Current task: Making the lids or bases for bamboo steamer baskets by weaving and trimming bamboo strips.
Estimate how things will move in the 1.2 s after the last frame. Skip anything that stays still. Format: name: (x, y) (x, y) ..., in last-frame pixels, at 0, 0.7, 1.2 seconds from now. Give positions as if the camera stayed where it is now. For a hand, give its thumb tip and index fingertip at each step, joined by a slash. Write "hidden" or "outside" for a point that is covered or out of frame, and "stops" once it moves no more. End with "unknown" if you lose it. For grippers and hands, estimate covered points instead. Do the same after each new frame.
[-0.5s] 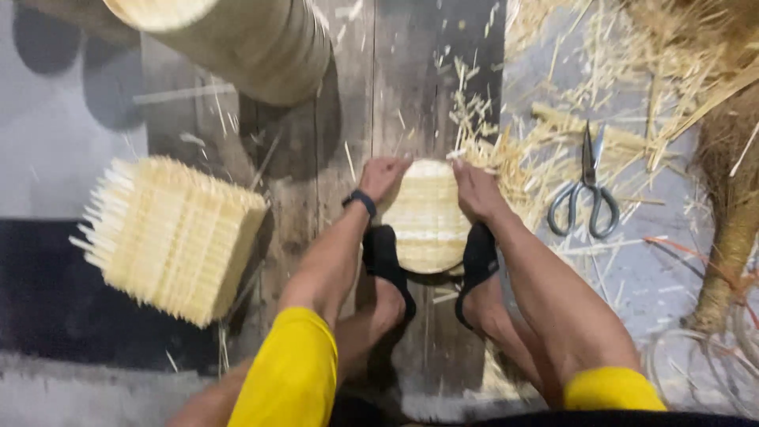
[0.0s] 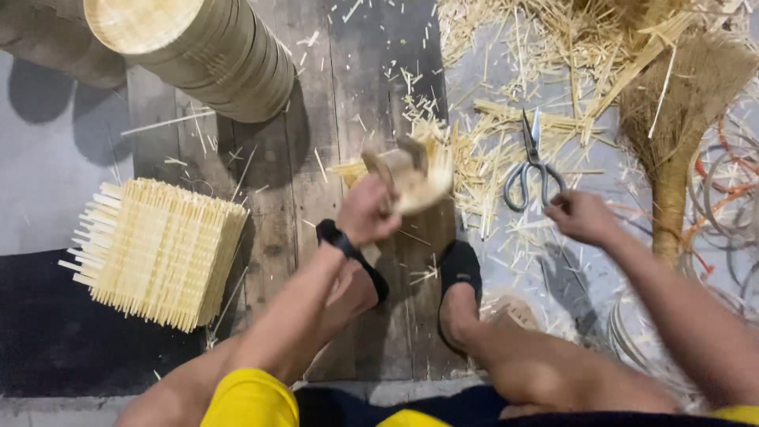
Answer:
round woven bamboo lid on wooden mold: (409, 178) (400, 186) (398, 205)
large metal scissors: (533, 166) (532, 166) (446, 205)
left hand: (392, 208)/(391, 200) (418, 208)/(377, 158) (414, 235)/(388, 177)
right hand: (546, 210)/(554, 206) (507, 206)/(518, 200) (440, 223)/(455, 236)

